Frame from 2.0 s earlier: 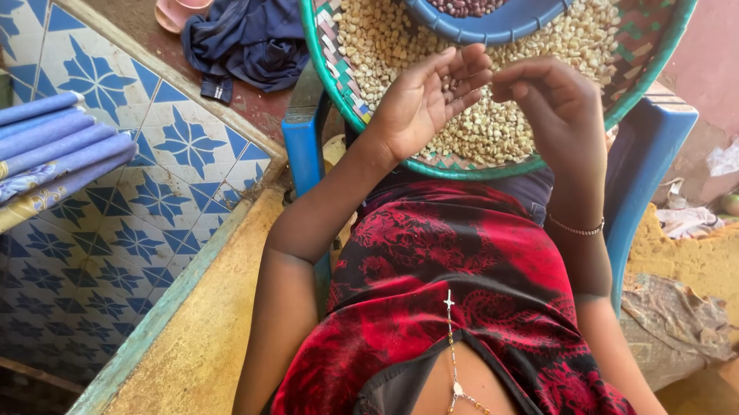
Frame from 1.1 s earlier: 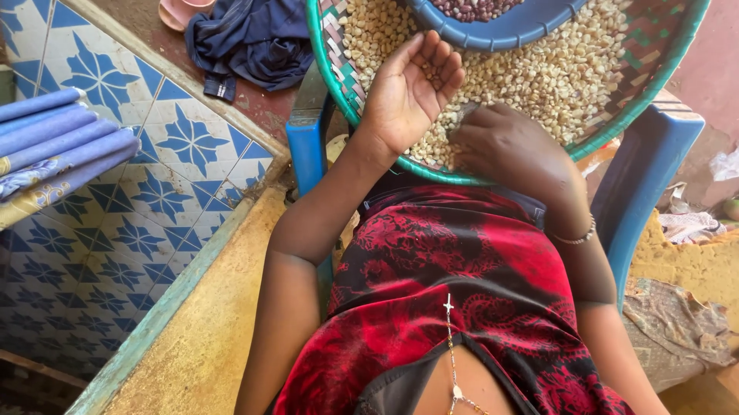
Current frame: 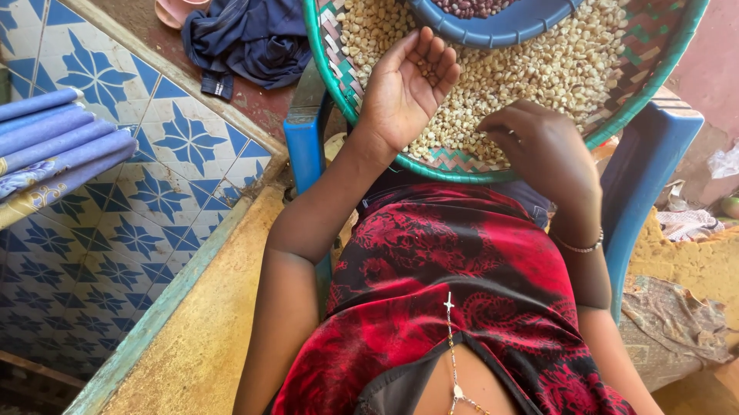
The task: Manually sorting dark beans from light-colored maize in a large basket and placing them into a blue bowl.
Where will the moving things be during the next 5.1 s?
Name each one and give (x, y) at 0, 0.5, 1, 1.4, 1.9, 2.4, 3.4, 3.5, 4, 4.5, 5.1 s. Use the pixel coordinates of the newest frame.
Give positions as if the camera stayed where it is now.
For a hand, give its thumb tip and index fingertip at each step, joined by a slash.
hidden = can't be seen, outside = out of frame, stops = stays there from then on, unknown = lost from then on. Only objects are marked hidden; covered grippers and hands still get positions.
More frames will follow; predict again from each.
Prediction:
small handful of dark beans: (426, 68) (428, 68) (427, 69) (428, 71) (429, 71) (433, 73) (431, 74) (432, 73) (429, 72) (429, 72) (460, 112)
left hand: (414, 36)/(429, 33) (415, 35)/(430, 32) (413, 35)/(430, 32) (415, 36)/(431, 33) (418, 37)/(435, 37) (422, 40)/(441, 41) (420, 41)/(439, 41) (420, 41)/(439, 41) (418, 40)/(436, 42) (418, 41)/(436, 41) (462, 78)/(488, 78)
right hand: (490, 132)/(483, 128) (475, 151)/(472, 157) (478, 150)/(467, 151) (472, 146)/(474, 151) (471, 148)/(477, 149) (478, 134)/(477, 131) (471, 146)/(468, 139) (470, 140)/(466, 140) (474, 138)/(471, 143) (460, 152)/(457, 155) (479, 132)/(478, 130)

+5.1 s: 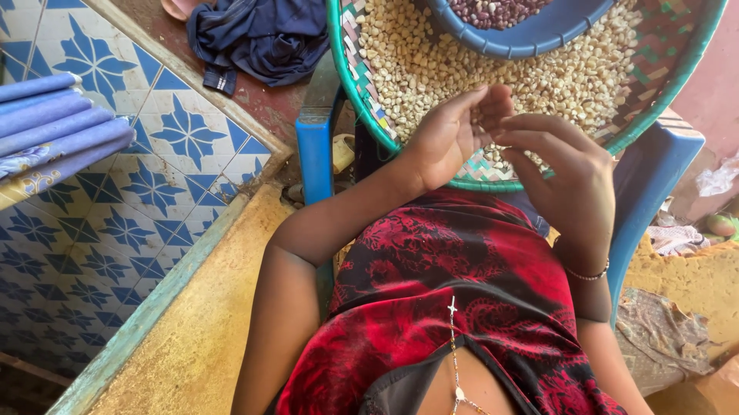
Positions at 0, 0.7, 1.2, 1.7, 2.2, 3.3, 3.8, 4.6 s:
small handful of dark beans: (478, 122) (397, 35) (404, 38) (405, 40) (406, 41) (407, 42) (407, 42) (424, 61)
left hand: (482, 89)/(508, 91) outside/(386, 16) (380, 7)/(393, 19) (383, 8)/(394, 20) (386, 8)/(395, 20) (387, 9)/(397, 20) (387, 9)/(397, 21) (407, 25)/(420, 28)
right hand: (502, 144)/(500, 141) (437, 146)/(436, 135) (563, 132)/(538, 152) (574, 109)/(551, 111) (574, 99)/(557, 91) (467, 142)/(462, 142) (480, 132)/(479, 138) (460, 82)/(452, 77)

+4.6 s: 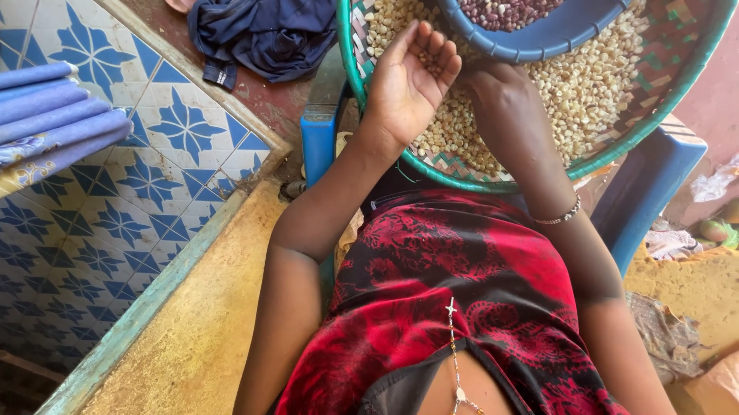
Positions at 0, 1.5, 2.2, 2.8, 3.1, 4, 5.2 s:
small handful of dark beans: (430, 61) (440, 70) (450, 85) (429, 64) stops
left hand: (413, 25)/(426, 28) (429, 34)/(446, 36) (439, 50)/(452, 52) (413, 31)/(425, 30) (412, 30)/(426, 30) (415, 30)/(427, 30) (418, 29)/(430, 29)
right hand: (465, 83)/(457, 78) (503, 118)/(491, 94) (569, 105)/(564, 91) (462, 168)/(447, 141) (548, 125)/(518, 117) (538, 132)/(500, 101) (531, 140)/(520, 96)

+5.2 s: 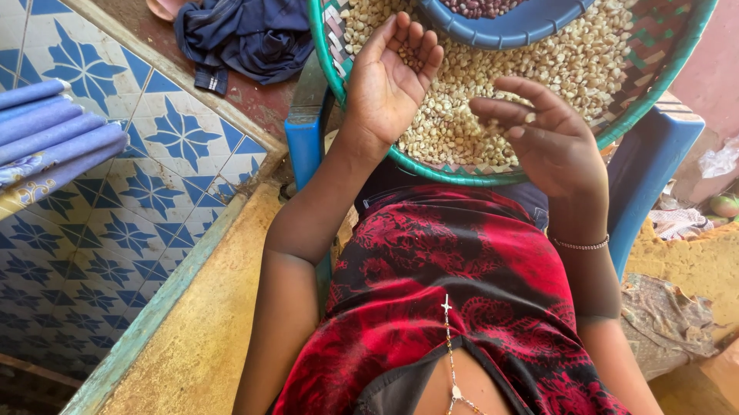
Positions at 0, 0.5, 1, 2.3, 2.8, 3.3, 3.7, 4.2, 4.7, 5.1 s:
small handful of dark beans: (409, 55) (408, 57) (409, 58) (409, 57) (419, 62) (428, 73) (418, 66) stops
left hand: (392, 22)/(404, 21) (390, 24)/(402, 23) (390, 24)/(404, 23) (390, 23)/(404, 22) (405, 27)/(423, 27) (418, 36)/(437, 37) (404, 32)/(419, 29) stops
right hand: (513, 129)/(500, 84) (481, 113)/(475, 113) (439, 131)/(440, 122) (488, 109)/(475, 104) (494, 106)/(480, 101) (509, 105)/(494, 101) (447, 142)/(453, 140) (533, 116)/(520, 113) (446, 132)/(443, 107) (461, 130)/(459, 119)

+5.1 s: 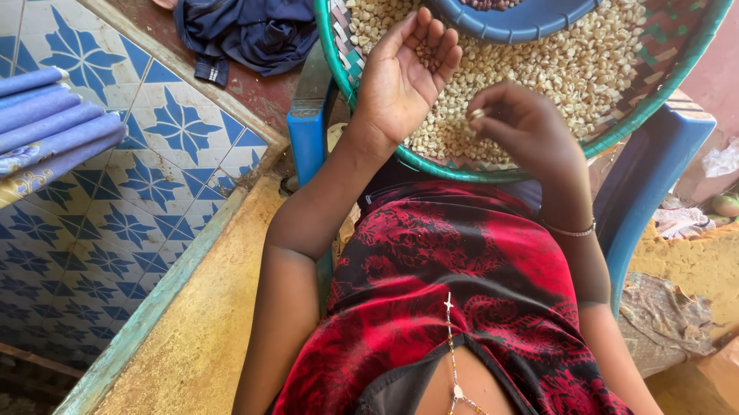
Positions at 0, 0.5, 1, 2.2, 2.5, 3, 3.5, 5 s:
small handful of dark beans: (426, 54) (428, 56) (429, 56) (429, 59) (446, 70) (425, 57) stops
pinch of pale maize kernels: (476, 116) (494, 100) (501, 94) hidden hidden hidden hidden hidden
left hand: (412, 19)/(427, 16) (414, 19)/(428, 16) (414, 19)/(429, 16) (414, 21)/(431, 19) (441, 33)/(462, 33) (410, 20)/(426, 20) stops
right hand: (471, 125)/(469, 114) (514, 96)/(496, 76) (515, 84)/(502, 75) (494, 142)/(488, 140) (518, 143)/(494, 91) (451, 152)/(451, 141) (583, 121)/(550, 125) (448, 110)/(451, 105)

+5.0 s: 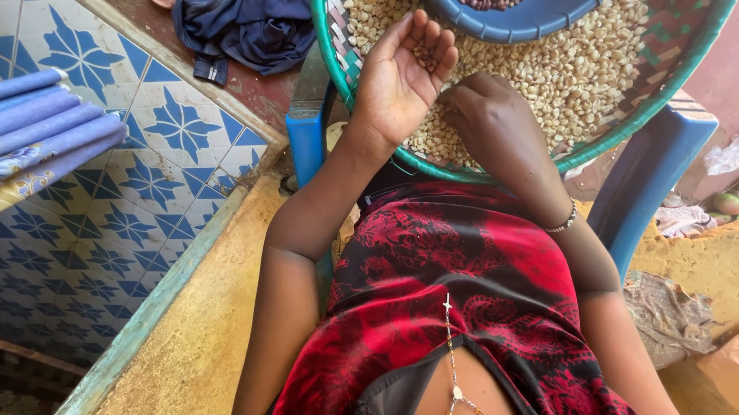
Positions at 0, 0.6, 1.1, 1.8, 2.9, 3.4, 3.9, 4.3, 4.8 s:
left hand: (409, 20)/(423, 17) (410, 17)/(424, 16) (408, 16)/(424, 16) (407, 17)/(423, 16) (410, 17)/(426, 14) (412, 16)/(428, 13) (412, 18)/(428, 15) (430, 18)/(449, 18) (408, 16)/(424, 13)
right hand: (449, 110)/(452, 106) (485, 112)/(480, 106) (503, 101)/(484, 82) (514, 75)/(481, 64) (465, 83)/(458, 73) (487, 78)/(481, 68) (482, 82)/(473, 78) (536, 56)/(496, 49) (458, 122)/(447, 105)

